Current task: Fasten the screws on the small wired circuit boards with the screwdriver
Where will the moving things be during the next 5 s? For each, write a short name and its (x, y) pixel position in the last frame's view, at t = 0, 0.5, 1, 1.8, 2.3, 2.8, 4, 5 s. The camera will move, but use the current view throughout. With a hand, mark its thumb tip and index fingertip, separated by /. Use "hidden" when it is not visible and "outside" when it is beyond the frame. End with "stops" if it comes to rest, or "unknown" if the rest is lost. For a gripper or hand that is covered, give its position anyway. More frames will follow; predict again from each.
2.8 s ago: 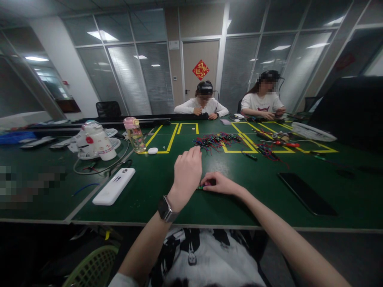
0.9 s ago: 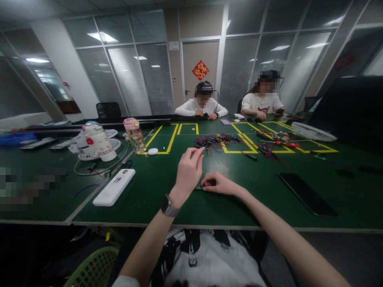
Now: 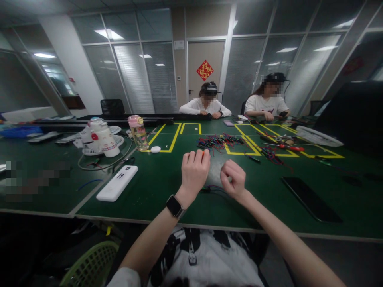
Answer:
left hand: (208, 159)/(208, 152) (209, 158)/(209, 151) (209, 158)/(210, 152) (208, 157)/(209, 151) (209, 159)/(210, 153) (210, 161)/(210, 149) (217, 157)/(223, 153) (222, 164)/(224, 156)
right hand: (215, 173)/(217, 183) (173, 215)/(169, 209) (180, 232)/(169, 211) (186, 218)/(170, 210) (185, 214)/(173, 204) (221, 178)/(216, 173) (204, 191)/(206, 189) (204, 191)/(204, 185)

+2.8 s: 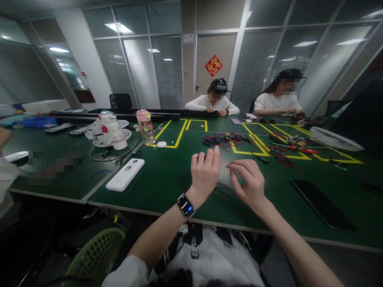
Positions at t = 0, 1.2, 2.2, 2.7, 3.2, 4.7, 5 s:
orange-handled screwdriver: hidden (221, 158) (224, 162) (225, 163) hidden (212, 161) (212, 161)
left hand: (217, 159)/(217, 147) (225, 155)/(231, 151) (230, 162)/(232, 154) (228, 160)/(231, 154) (224, 159)/(230, 152) (218, 153)/(218, 149) (215, 150)/(219, 149)
right hand: (228, 176)/(223, 171) (209, 188)/(210, 186) (208, 188)/(209, 182) (208, 188)/(206, 179) (208, 188)/(208, 180) (209, 191)/(208, 185) (209, 190)/(208, 185)

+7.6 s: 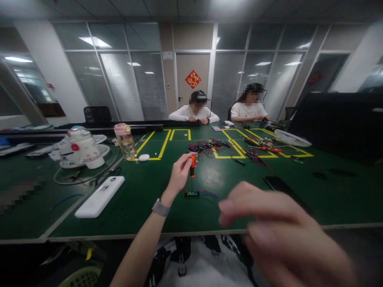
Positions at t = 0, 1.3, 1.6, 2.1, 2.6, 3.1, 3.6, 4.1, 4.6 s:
left hand: (192, 159)/(197, 155) (200, 164)/(200, 163) (194, 160)/(200, 158) (196, 162)/(200, 159) (197, 162)/(202, 159) (198, 164)/(200, 155) (197, 161)/(202, 159) stops
right hand: (257, 260)/(247, 235) (194, 199)/(192, 195) stops

